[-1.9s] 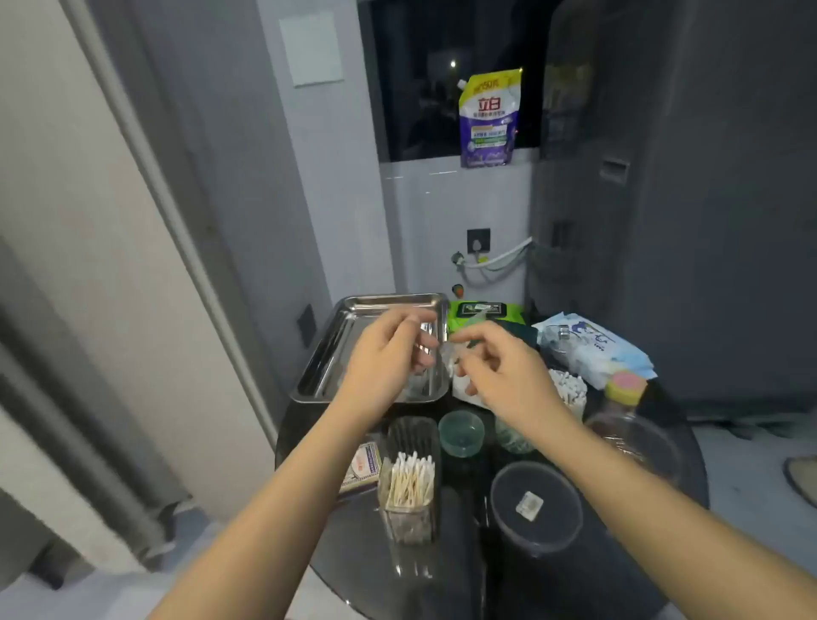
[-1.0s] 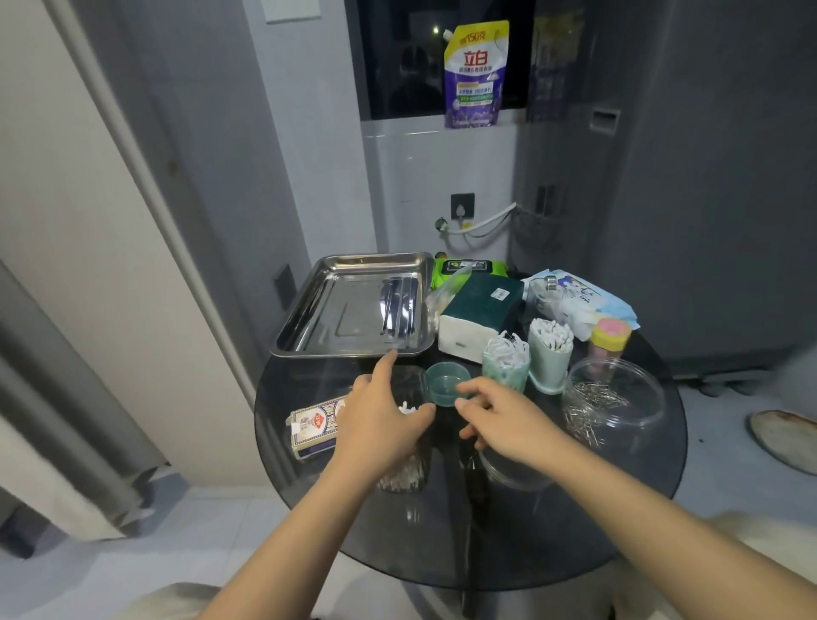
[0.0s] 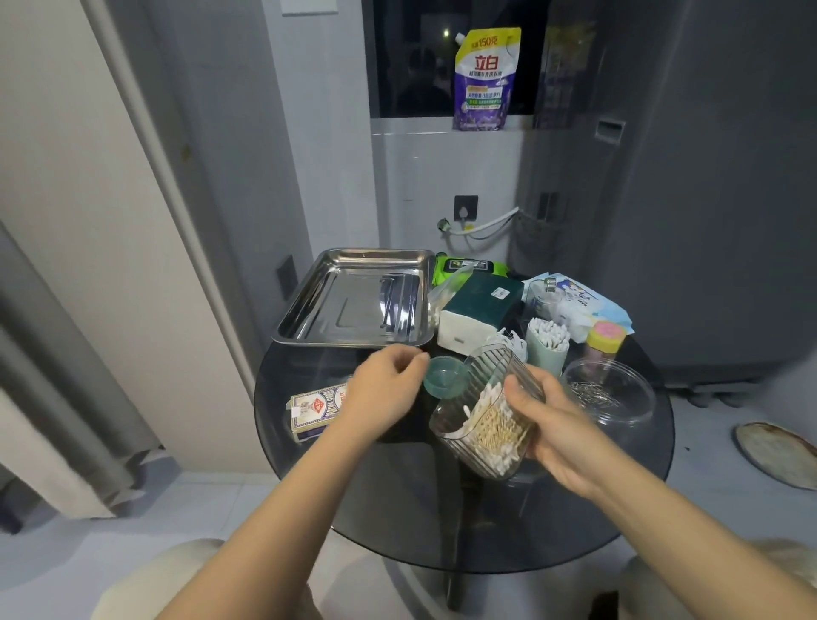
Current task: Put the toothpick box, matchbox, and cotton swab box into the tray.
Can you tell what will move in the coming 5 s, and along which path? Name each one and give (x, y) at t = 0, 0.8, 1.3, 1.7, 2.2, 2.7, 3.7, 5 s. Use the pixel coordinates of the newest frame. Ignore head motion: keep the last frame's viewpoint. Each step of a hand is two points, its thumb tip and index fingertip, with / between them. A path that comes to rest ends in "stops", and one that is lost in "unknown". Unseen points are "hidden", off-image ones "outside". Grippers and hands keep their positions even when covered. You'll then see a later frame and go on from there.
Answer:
clear ribbed cotton swab box: (489, 417) (498, 407) (497, 398) (441, 358) (423, 348) (422, 352) (424, 387) (436, 378)
clear rectangular plastic lid: hidden (329, 409) (329, 409) (329, 409) (329, 409) (329, 409) (390, 341) (437, 330)
small playing card box: (319, 410) (394, 418) (395, 358) (374, 309) (332, 314) (317, 323) stops
left hand: (426, 350)/(424, 349) (413, 435)/(410, 383) (422, 366)/(397, 345) (397, 306)/(374, 298) (344, 315)/(318, 310) (348, 336)/(336, 332) (408, 360)/(394, 312) (417, 350)/(403, 309)
right hand: (501, 379)/(503, 362) (509, 375)/(503, 348) (512, 367)/(503, 344) (450, 322)/(451, 312) (429, 312)/(434, 310) (433, 327)/(433, 307) (423, 355)/(433, 330) (435, 331)/(447, 314)

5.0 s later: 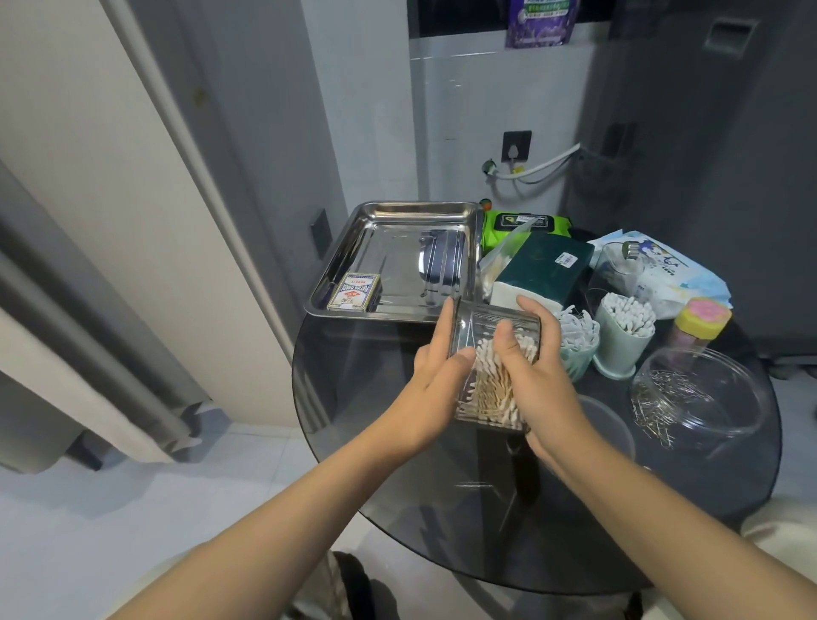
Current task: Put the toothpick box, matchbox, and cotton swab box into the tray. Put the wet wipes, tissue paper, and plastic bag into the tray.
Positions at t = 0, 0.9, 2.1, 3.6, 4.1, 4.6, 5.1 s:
clear ribbed cotton swab box: (494, 373) (453, 304) (395, 217) (387, 213) stops
clear rectangular plastic lid: (498, 320) (465, 255) (396, 188) (388, 191) stops
bright green wet wipes pack: (526, 226) (526, 226) (526, 226) (532, 211) (460, 216) (437, 227) (444, 224)
left hand: (473, 341)/(454, 289) (441, 302)/(426, 253) (377, 210)/(393, 179) (519, 188)/(503, 179) (444, 212)/(437, 211) (421, 223)/(410, 229) (435, 225)/(417, 222)
right hand: (494, 317)/(509, 295) (454, 241)/(475, 243) (400, 195)/(415, 204) (534, 198)/(551, 207) (454, 195)/(456, 179) (449, 214)/(473, 201) (441, 223)/(454, 203)

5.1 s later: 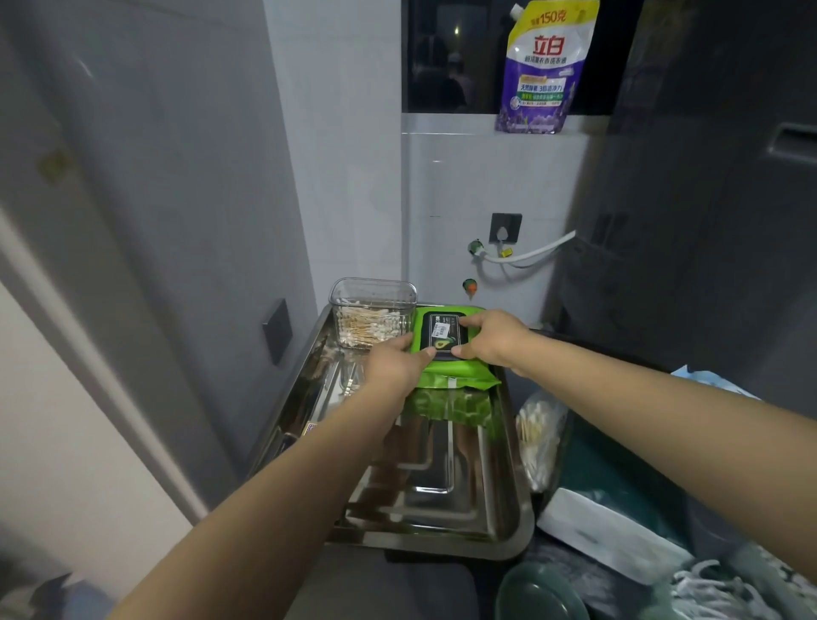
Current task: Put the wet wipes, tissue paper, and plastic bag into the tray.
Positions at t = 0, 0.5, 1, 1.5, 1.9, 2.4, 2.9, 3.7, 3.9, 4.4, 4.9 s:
bright green wet wipes pack: (449, 345) (473, 361) stops
blue and white wet wipes pack: (707, 424) (707, 424) (707, 424) (736, 452) (700, 396) (595, 302) (467, 309) (445, 312) (449, 311) stops
dark green tissue pack: (622, 499) (622, 499) (622, 499) (622, 499) (622, 499) (622, 499) (622, 499) (622, 499) (622, 499) (622, 499) (613, 461)
left hand: (438, 348)/(411, 335) (504, 347)/(507, 343) (728, 375)/(699, 385) (735, 392)/(713, 390) (744, 356)/(714, 345) (611, 245)/(592, 250) (458, 294)/(459, 296) (440, 314)/(430, 301) (450, 313)/(417, 304) (567, 446)/(529, 446) (605, 463)/(602, 454)
right hand: (448, 346)/(461, 315) (551, 355)/(546, 337) (752, 413)/(778, 424) (759, 430)/(758, 432) (735, 390)/(729, 377) (640, 282)/(626, 273) (477, 289)/(474, 296) (468, 293)/(470, 314) (491, 305)/(489, 327) (598, 397)/(609, 405) (613, 395)/(621, 368)

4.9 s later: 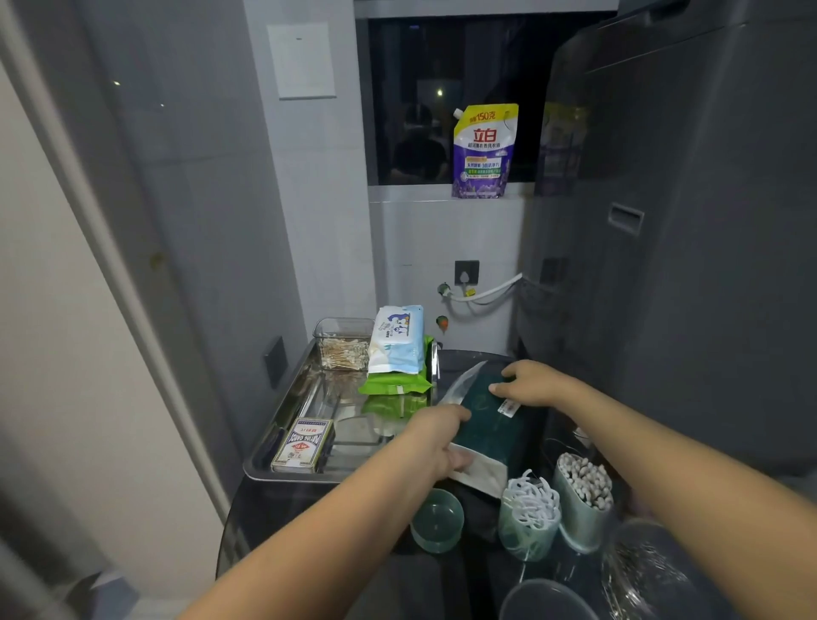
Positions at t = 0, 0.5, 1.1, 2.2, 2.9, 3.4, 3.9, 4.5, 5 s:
dark green tissue pack: (493, 427) (461, 391) (324, 356) (336, 386) (375, 418) (386, 425) stops
left hand: (470, 418)/(471, 415) (432, 383)/(422, 380) (298, 340)/(298, 329) (309, 365)/(309, 364) (352, 412)/(339, 430) (358, 362)/(352, 380) (368, 338)/(366, 339) (385, 341)/(383, 339) (378, 344)/(374, 336)
right hand: (488, 382)/(504, 368) (471, 364)/(481, 350) (342, 353)/(357, 347) (356, 373)/(372, 371) (376, 385)/(384, 378) (391, 350)/(415, 342) (391, 331)/(411, 333) (409, 349)/(419, 341) (420, 351)/(423, 349)

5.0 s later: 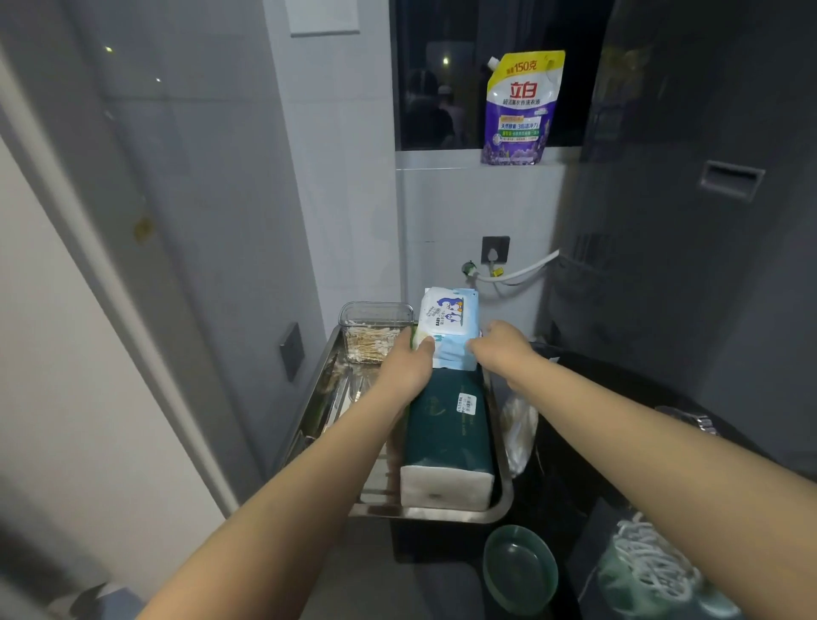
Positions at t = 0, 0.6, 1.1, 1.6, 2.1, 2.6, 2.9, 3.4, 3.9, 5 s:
clear plastic bag of swabs: (517, 428) (526, 430) (520, 406) (389, 367) (362, 349) (371, 369) (368, 369) (371, 365) (360, 357) (383, 377)
green floss pick container: (647, 566) (647, 566) (647, 566) (647, 566) hidden hidden hidden hidden hidden (623, 575)
left hand: (427, 336)/(417, 326) (529, 405)/(541, 421) (499, 348)/(500, 354) (341, 323)/(320, 306) (333, 323)/(319, 291) (356, 371)/(354, 337) (364, 389)/(357, 352) (358, 365)/(347, 347) (350, 363)/(342, 335) (584, 592)/(532, 527)
right hand: (474, 344)/(474, 341) (548, 366)/(532, 366) (523, 335)/(522, 349) (380, 306)/(375, 309) (364, 303)/(357, 309) (359, 346)/(364, 344) (359, 384)/(370, 358) (373, 362)/(379, 347) (378, 360)/(378, 353) (582, 572)/(556, 530)

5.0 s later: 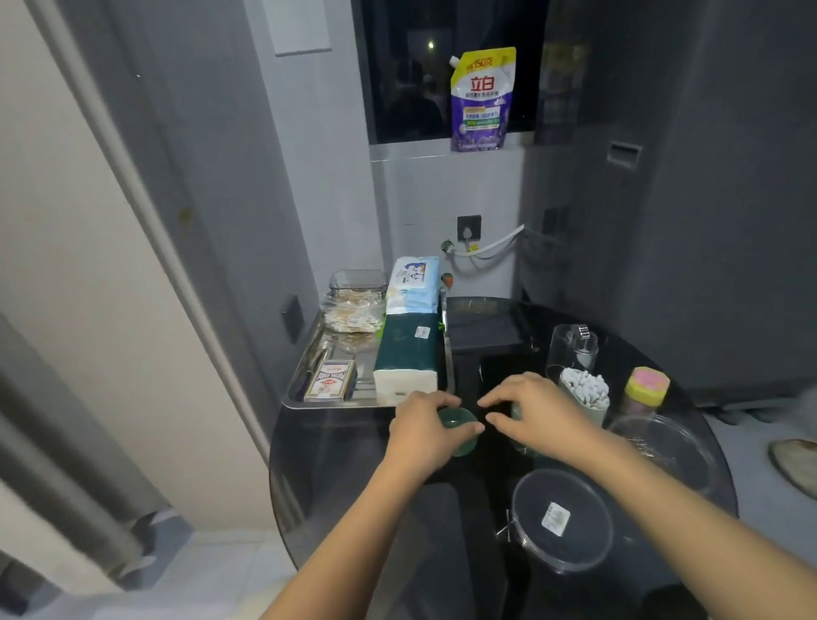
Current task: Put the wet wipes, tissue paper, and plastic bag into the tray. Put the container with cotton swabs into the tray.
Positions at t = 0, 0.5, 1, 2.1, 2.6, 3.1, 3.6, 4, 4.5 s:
round translucent green lid: (458, 430) (465, 422) (465, 413) (438, 380) (452, 384) (464, 392) (464, 391) (456, 384) (369, 322)
green floss pick container: (523, 428) (530, 423) (529, 420) (502, 398) (496, 403) (499, 404) (495, 405) (485, 395) (393, 342)
left hand: (485, 424)/(460, 399) (488, 437)/(459, 386) (492, 425)/(464, 369) (468, 389)/(453, 348) (482, 398)/(466, 356) (489, 415)/(476, 370) (485, 388)/(484, 365) (447, 357)/(454, 341) (374, 312)/(369, 299)
right hand: (482, 410)/(471, 394) (513, 435)/(503, 368) (521, 433)/(514, 364) (494, 415)/(494, 343) (482, 419)/(479, 370) (489, 398)/(478, 367) (486, 383)/(476, 369) (478, 379)/(465, 347) (392, 318)/(381, 301)

